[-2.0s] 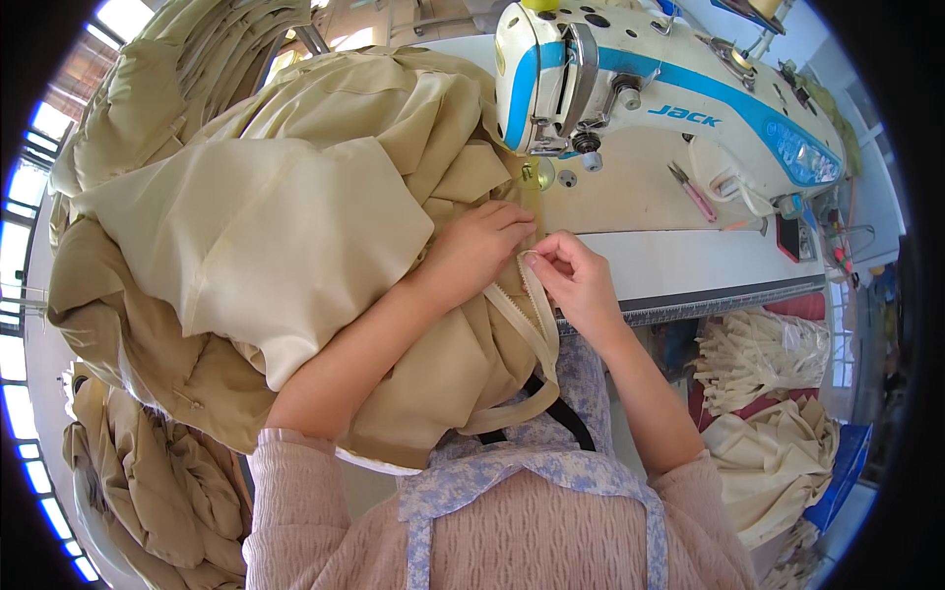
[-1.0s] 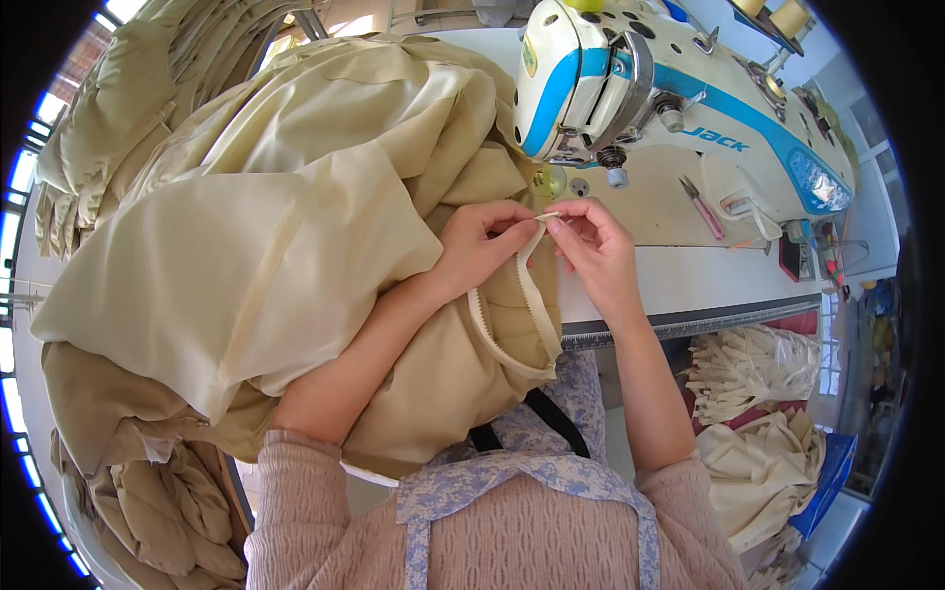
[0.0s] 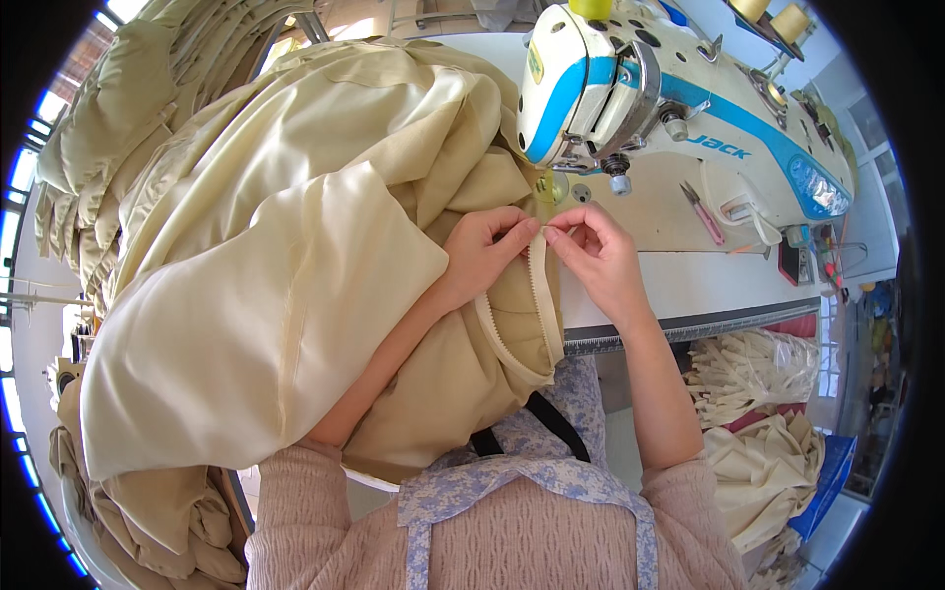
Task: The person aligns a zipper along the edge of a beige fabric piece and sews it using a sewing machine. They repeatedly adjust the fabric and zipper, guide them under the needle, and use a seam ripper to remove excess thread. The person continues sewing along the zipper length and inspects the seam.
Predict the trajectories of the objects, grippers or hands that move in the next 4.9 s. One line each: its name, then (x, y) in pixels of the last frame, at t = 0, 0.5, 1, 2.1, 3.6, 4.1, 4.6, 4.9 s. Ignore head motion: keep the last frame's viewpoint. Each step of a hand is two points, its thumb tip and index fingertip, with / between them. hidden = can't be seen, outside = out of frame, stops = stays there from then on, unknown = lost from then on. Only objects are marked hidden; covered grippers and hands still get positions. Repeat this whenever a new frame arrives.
beige padded jacket with cream lining: (317, 251) (333, 255) (341, 248) (343, 247) (345, 263) (344, 258) (348, 240) (352, 235)
long cream zipper: (552, 336) (566, 337) (569, 334) (567, 335) (573, 333) (574, 334) (572, 329) (566, 321)
left hand: (535, 222)/(534, 241) (533, 252)/(552, 232) (535, 269)/(547, 253) (537, 254)/(542, 224) (535, 223)/(539, 201) (535, 226)/(542, 199) (530, 225)/(545, 197) (524, 224)/(543, 197)
right hand: (546, 233)/(551, 229) (553, 212)/(560, 214) (553, 212)/(564, 217) (551, 211)/(562, 211) (551, 187)/(570, 209) (551, 189)/(568, 206) (554, 188)/(566, 208) (562, 296)/(588, 296)

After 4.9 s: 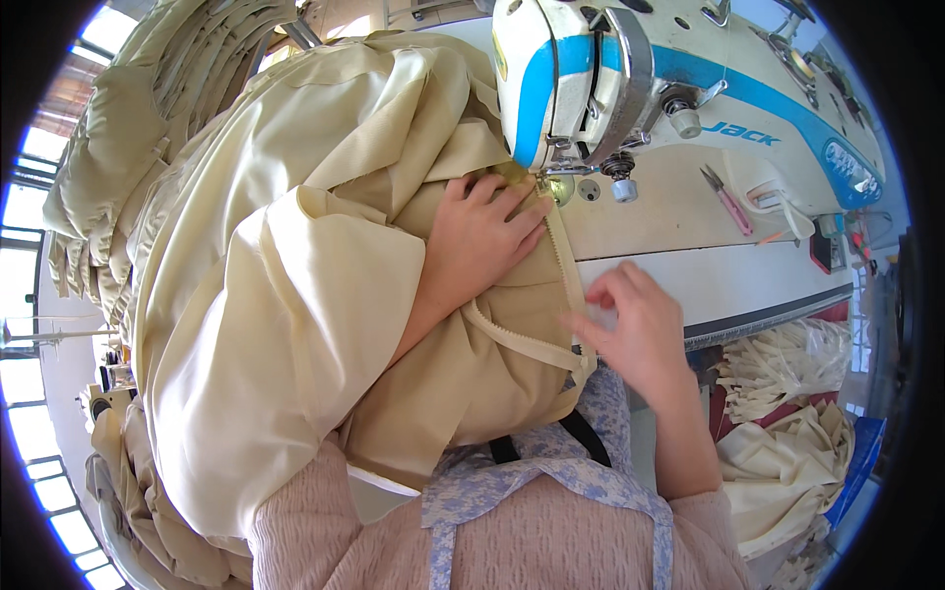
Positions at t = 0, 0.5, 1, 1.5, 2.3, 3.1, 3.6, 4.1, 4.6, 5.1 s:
beige padded jacket with cream lining: (347, 258) (348, 282) (350, 275) (352, 265) (361, 266) (363, 248) (359, 243) (359, 249) (361, 250) (371, 242)
long cream zipper: (579, 332) (542, 328) (522, 306) (514, 287) (559, 315) (541, 306) (544, 299) (560, 301) (560, 299) (551, 282)
left hand: (529, 227)/(546, 197) (511, 269)/(532, 241) (483, 222)/(501, 201) (471, 175)/(478, 170) (532, 251)/(548, 229) (515, 252)/(531, 229) (514, 265)/(541, 230) (522, 292)/(549, 240) (518, 281)/(547, 248) (500, 235)/(525, 213)
right hand: (574, 304)/(602, 304) (582, 316)/(578, 290) (544, 293)/(539, 278) (550, 304)/(533, 280) (558, 303)/(545, 267) (566, 316)/(552, 289) (566, 291)/(553, 263) (564, 280)/(560, 260) (564, 235)/(564, 199) (564, 279)/(547, 249)

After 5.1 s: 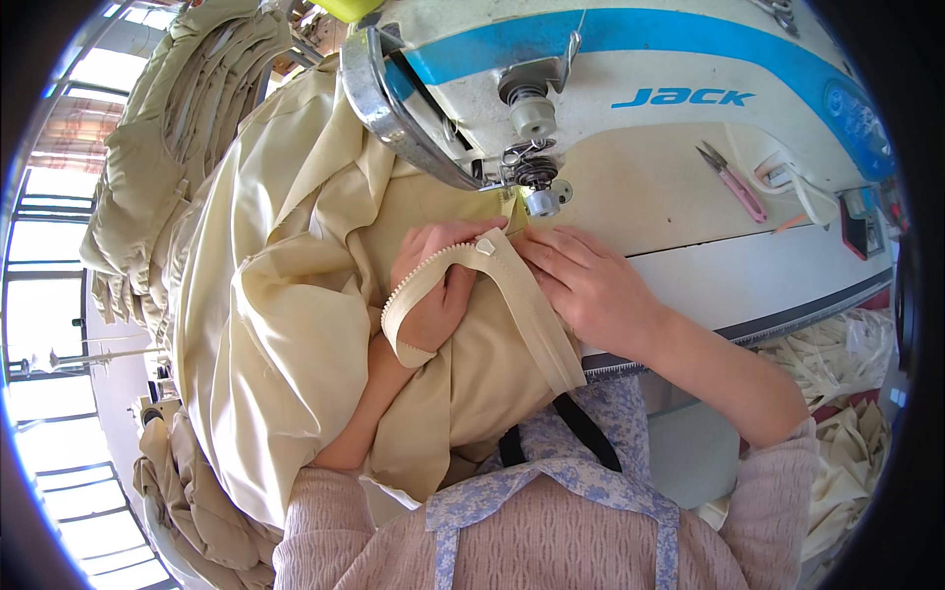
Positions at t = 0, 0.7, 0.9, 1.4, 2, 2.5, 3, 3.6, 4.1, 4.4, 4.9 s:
beige padded jacket with cream lining: (343, 273) (337, 271) (329, 267) (322, 321) (336, 305) (334, 265) (325, 282) (301, 281) (320, 268) (322, 265) (324, 260)
long cream zipper: (524, 295) (539, 291) (539, 279) (557, 311) (569, 316) (567, 335) (568, 357) (530, 350) (489, 308) (494, 297) (484, 297)
left hand: (467, 252)/(491, 226) (491, 254)/(506, 233) (482, 230)/(507, 213) (296, 419)/(238, 413) (185, 281)/(163, 274) (255, 125)/(228, 103) (346, 253)/(355, 228) (500, 278)/(522, 245) (467, 237)/(497, 212) (466, 231)/(489, 208) (470, 233)/(480, 213)
right hand: (545, 289)/(523, 259) (549, 284)/(543, 264) (549, 269)/(541, 250) (524, 421)/(473, 404) (498, 415)/(453, 411) (492, 434)/(464, 422) (501, 452)/(474, 442) (524, 441)/(487, 445) (526, 349)/(514, 338) (537, 354)/(526, 343) (524, 335)/(514, 325)

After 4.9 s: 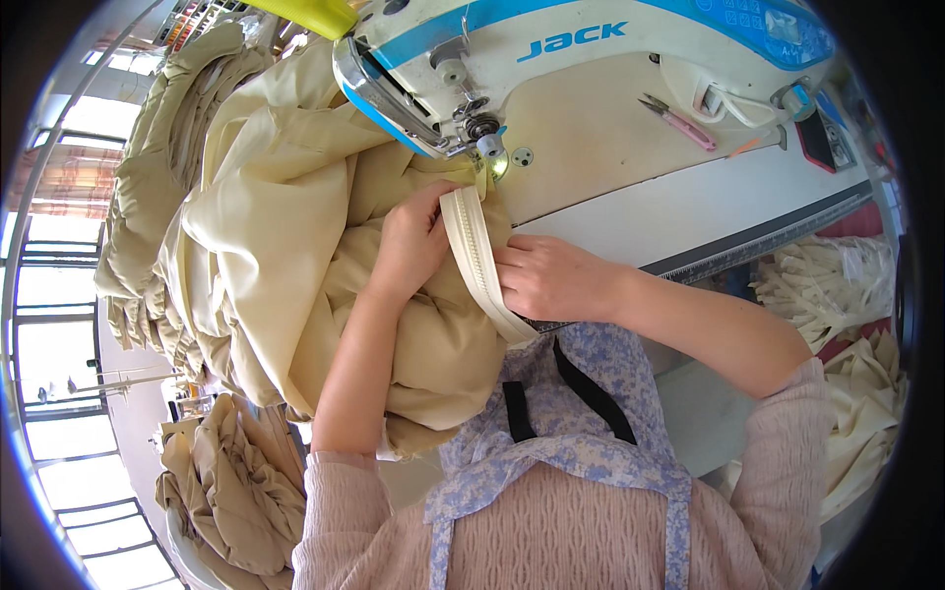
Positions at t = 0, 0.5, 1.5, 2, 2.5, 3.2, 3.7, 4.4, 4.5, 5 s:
beige padded jacket with cream lining: (328, 243) (332, 240) (319, 245) (323, 264) (321, 264) (329, 261) (329, 325) (329, 347) (302, 352) (232, 455)
long cream zipper: (475, 268) (495, 277) (522, 265) (525, 247) (529, 233) (532, 211) (529, 257) (527, 445) (491, 497) (266, 505)
left hand: (452, 208)/(460, 191) (466, 233)/(486, 211) (481, 212)/(490, 187) (469, 231)/(468, 213) (486, 193)/(472, 193) (460, 127)/(457, 123) (425, 360)/(405, 347) (312, 477)/(306, 452) (306, 487)/(298, 464) (310, 532)/(300, 533)
right hand: (512, 290)/(502, 282) (528, 321)/(521, 315) (527, 280)/(523, 276) (511, 242)/(512, 203) (516, 240)/(504, 198) (530, 251)/(518, 210) (562, 325)/(565, 332) (612, 510)/(559, 495) (610, 559)/(533, 567) (255, 535)/(237, 540)

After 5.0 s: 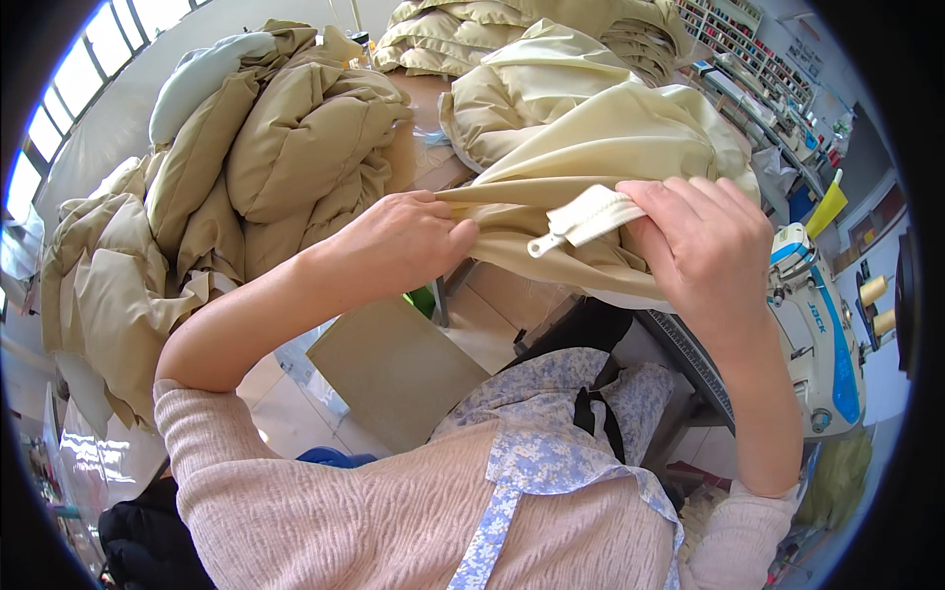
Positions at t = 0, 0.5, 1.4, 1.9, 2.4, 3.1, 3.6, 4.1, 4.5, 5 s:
beige padded jacket with cream lining: (591, 155) (596, 173) (597, 168) (598, 172) (601, 175) (641, 208) (663, 212) (671, 216) (675, 221) (682, 220)
long cream zipper: (605, 211) (639, 268) (482, 257) (631, 291) (631, 292) (640, 299) (638, 283) (649, 275) (657, 281) (667, 291)
left hand: (450, 255)/(449, 241) (450, 253)/(451, 240) (441, 265)/(467, 221) (434, 261)/(457, 242) (434, 262)/(452, 256) (421, 261)/(441, 256) (403, 217)/(415, 215) (404, 182)/(436, 186) (412, 180)/(444, 176) (442, 183)/(460, 178)
right hand: (637, 211)/(634, 185) (512, 262)/(512, 229) (507, 278)/(493, 246) (504, 289)/(473, 235) (502, 287)/(470, 228) (498, 289)/(486, 233) (650, 307)/(673, 281) (699, 302)/(716, 288) (698, 305)/(704, 299) (691, 319)/(693, 313)

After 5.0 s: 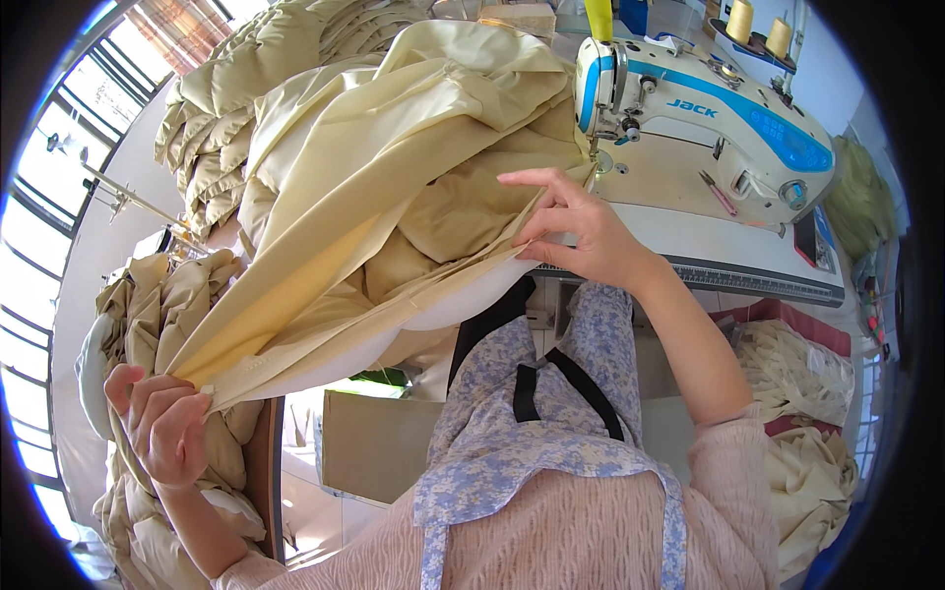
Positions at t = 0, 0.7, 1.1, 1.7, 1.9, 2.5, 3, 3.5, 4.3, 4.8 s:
beige padded jacket with cream lining: (406, 199) (457, 186) (458, 175) (467, 166) (473, 161) (480, 157) (473, 158) (468, 160) (474, 157) (470, 165)
long cream zipper: (413, 302) (585, 333) (559, 334) (569, 260) (587, 262) (591, 269) (594, 266) (586, 247) (598, 263) (598, 245)
left hand: (194, 401)/(193, 396) (505, 219)/(501, 180) (526, 221)/(555, 189) (557, 186)/(577, 163) (581, 211)/(590, 189) (579, 215)/(593, 202) (589, 221)/(590, 213) (583, 187)/(591, 175) (582, 217)/(593, 209) (581, 201)/(589, 193)
right hand: (520, 261)/(521, 250) (595, 353)/(585, 345) (573, 361)/(555, 348) (577, 275)/(571, 247) (593, 277)/(586, 258) (587, 301)/(591, 291) (589, 305)/(578, 285) (590, 263)/(577, 244) (588, 303)/(577, 286) (589, 274)/(575, 258)

